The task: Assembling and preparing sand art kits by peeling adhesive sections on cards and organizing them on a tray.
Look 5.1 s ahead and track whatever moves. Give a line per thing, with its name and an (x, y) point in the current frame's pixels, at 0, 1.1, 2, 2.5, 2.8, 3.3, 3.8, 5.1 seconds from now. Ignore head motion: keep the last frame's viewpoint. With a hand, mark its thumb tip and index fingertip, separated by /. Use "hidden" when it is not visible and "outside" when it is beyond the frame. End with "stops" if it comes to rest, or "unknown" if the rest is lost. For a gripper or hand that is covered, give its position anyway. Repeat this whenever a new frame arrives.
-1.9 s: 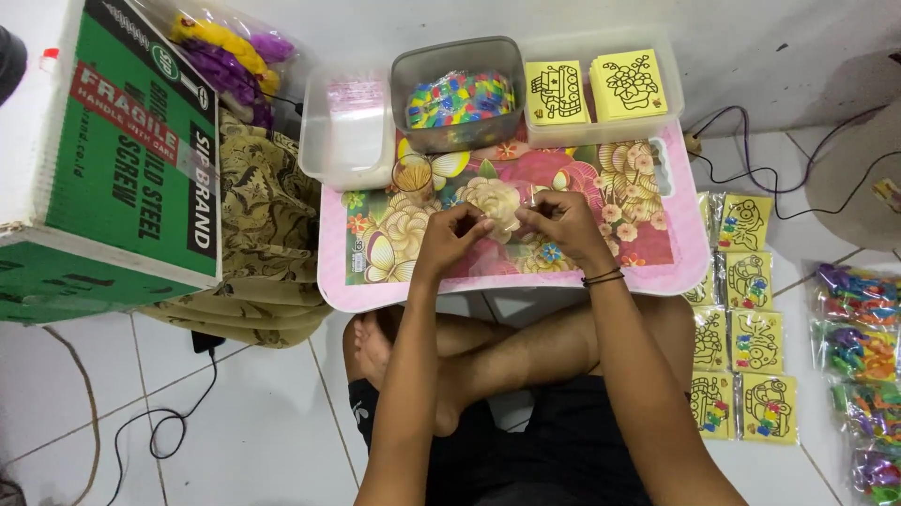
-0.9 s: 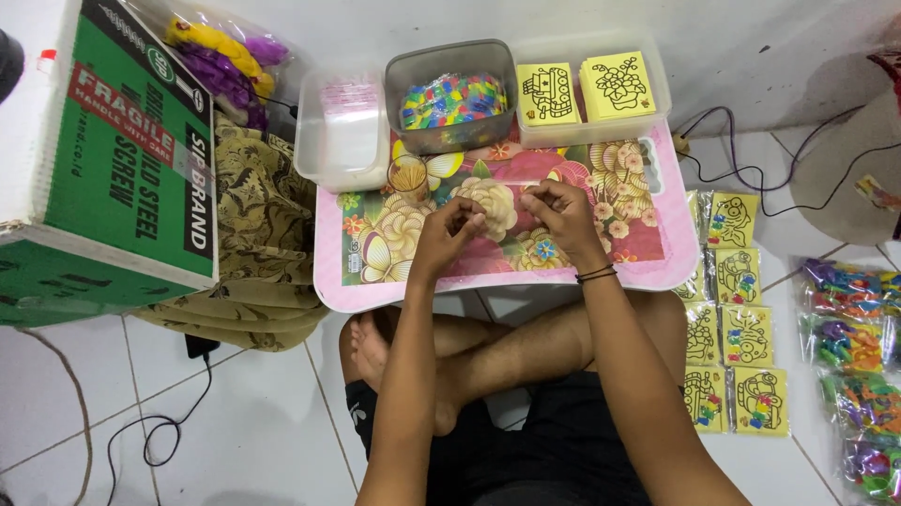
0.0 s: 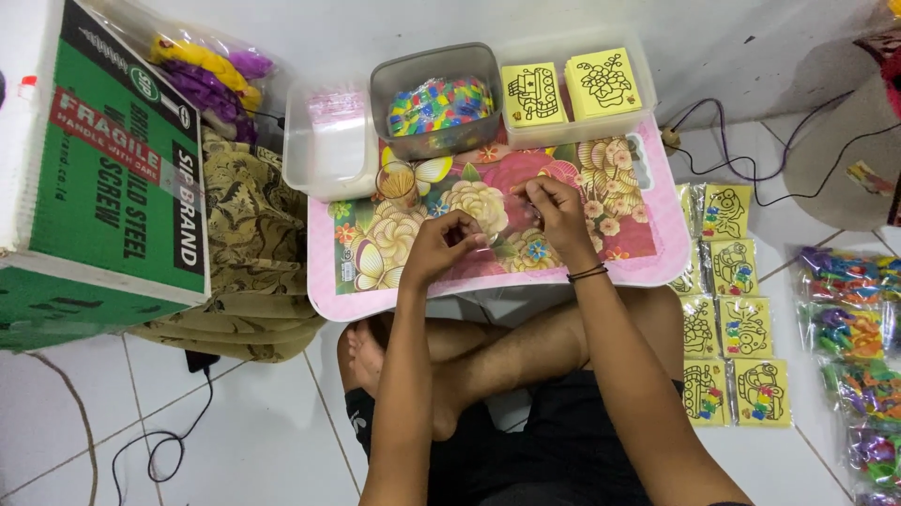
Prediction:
yellow flower-design sand art card: (604, 82) (597, 83) (627, 140) (578, 138) (561, 151) (546, 176) (535, 199) (523, 217)
clear plastic sleeve: (504, 229) (487, 242) (482, 248) (477, 247) (475, 244) (479, 244) (476, 252) (481, 246)
right hand: (530, 183)/(517, 190) (588, 119)/(609, 107) (658, 97)/(642, 84) (593, 158)/(597, 151) (598, 155)/(598, 151) (587, 156)/(584, 156) (558, 166)/(555, 173) (533, 216)/(527, 199)

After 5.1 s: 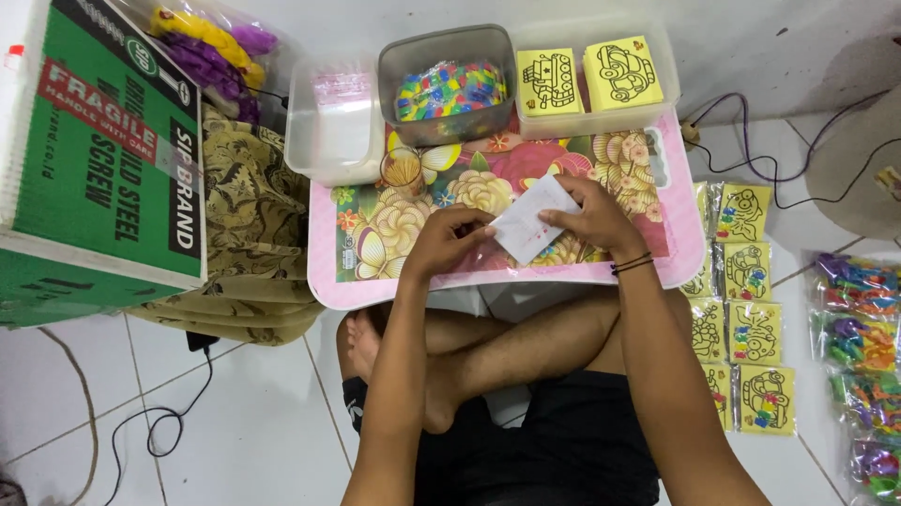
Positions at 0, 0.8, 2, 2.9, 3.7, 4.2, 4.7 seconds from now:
yellow flower-design sand art card: (534, 219) (553, 190) (524, 185) (503, 198) (490, 203) (487, 200) (484, 193)
clear plastic sleeve: (489, 246) (487, 222) (504, 203) (519, 201) (515, 203) (516, 192) (511, 184)
left hand: (493, 233)/(493, 223) (471, 207)/(475, 202) (479, 212)/(480, 215) (478, 218)/(473, 216) (470, 204)/(480, 208) (462, 204)/(471, 197) (461, 197)/(468, 185)
right hand: (544, 217)/(539, 200) (581, 183)/(575, 166) (557, 187)/(570, 166) (548, 203)/(546, 186) (551, 201)/(540, 196) (596, 164)/(582, 173) (594, 158)/(574, 157)

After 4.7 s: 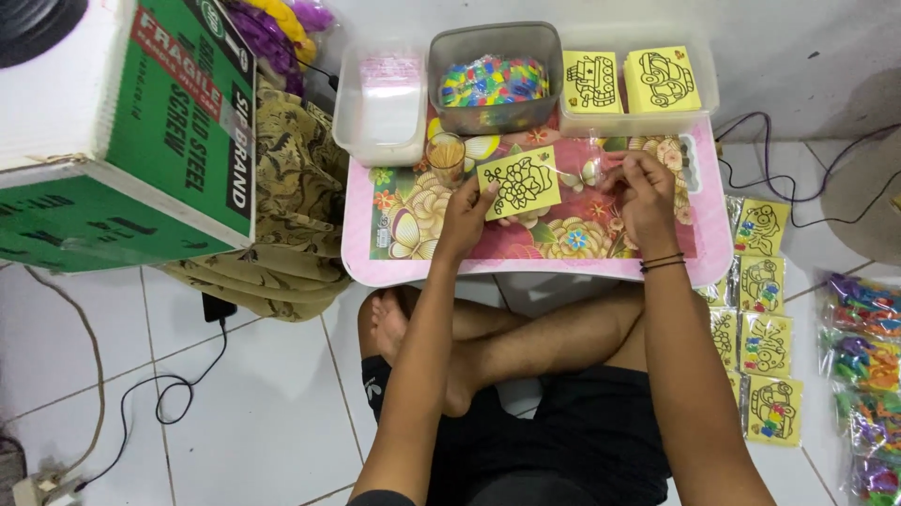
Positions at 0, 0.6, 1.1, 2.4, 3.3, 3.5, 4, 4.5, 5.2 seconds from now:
clear plastic sleeve: (546, 176) (533, 180) (528, 185) (526, 188) (525, 186) (524, 185) (534, 180) stops
wooden toothpick: hidden hidden hidden hidden (456, 133) (461, 131) (570, 134) (601, 155) (606, 166)
right hand: (630, 156)/(610, 154) (528, 76)/(524, 75) (517, 95)/(511, 97) (470, 153)/(468, 159) (474, 129)/(482, 133) (479, 125)/(489, 128) (582, 142)/(583, 133) (615, 167)/(615, 163) (625, 168)/(624, 169)

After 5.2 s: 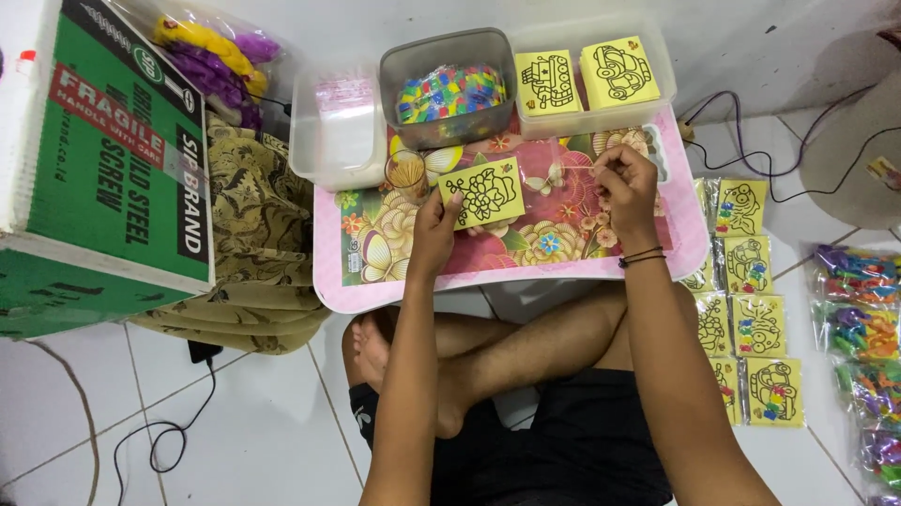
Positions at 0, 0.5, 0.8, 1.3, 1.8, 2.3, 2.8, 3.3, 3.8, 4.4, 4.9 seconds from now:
wooden toothpick: (579, 167) (561, 177) (558, 185) (582, 166) (585, 164) (592, 169) stops
right hand: (598, 168)/(597, 168) (574, 175)/(575, 174) (566, 180)/(568, 178) (603, 166)/(611, 171) (596, 159)/(601, 155) (597, 158)/(600, 153) (597, 152)/(598, 146) (600, 152)/(598, 152) (601, 150)/(599, 147) (602, 155)/(593, 148) (603, 153)/(593, 141)

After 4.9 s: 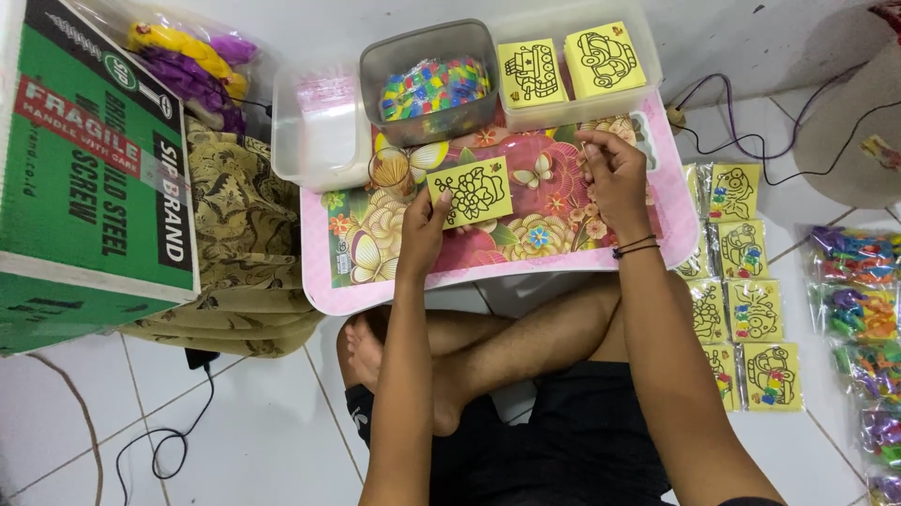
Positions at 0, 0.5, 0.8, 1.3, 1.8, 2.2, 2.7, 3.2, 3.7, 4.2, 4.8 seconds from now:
wooden toothpick: (583, 157) (582, 161) (582, 156) (563, 165) (551, 178) (532, 189) (524, 190) (523, 184) (517, 193) stops
right hand: (590, 147)/(580, 136) (584, 148)/(579, 142) (584, 145)/(587, 139) (563, 169)/(554, 153) (550, 186)/(561, 164) (529, 191)/(547, 161) (522, 192)/(535, 163) (514, 187)/(530, 162) (534, 176)/(554, 140) (525, 201)/(544, 142) (523, 185)/(549, 141)

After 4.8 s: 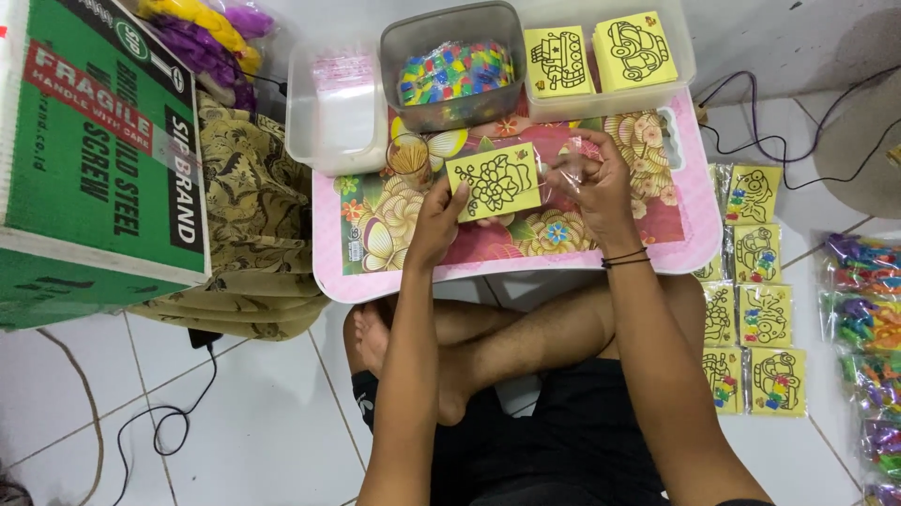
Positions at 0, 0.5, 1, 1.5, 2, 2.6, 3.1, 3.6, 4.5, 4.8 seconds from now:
clear plastic sleeve: (518, 174) (520, 179) (511, 182) (506, 175) (505, 175) stops
left hand: (471, 184)/(482, 174) (483, 201)/(483, 179) (503, 214)/(485, 173) (499, 206)/(476, 164) stops
right hand: (544, 176)/(573, 130) (531, 192)/(556, 139) (529, 190)/(540, 146) (599, 168)/(561, 133) (544, 180)/(571, 121) (547, 195)/(549, 144) (539, 207)/(539, 143) (540, 201)/(544, 137) (537, 211)/(531, 149) (534, 217)/(525, 154)

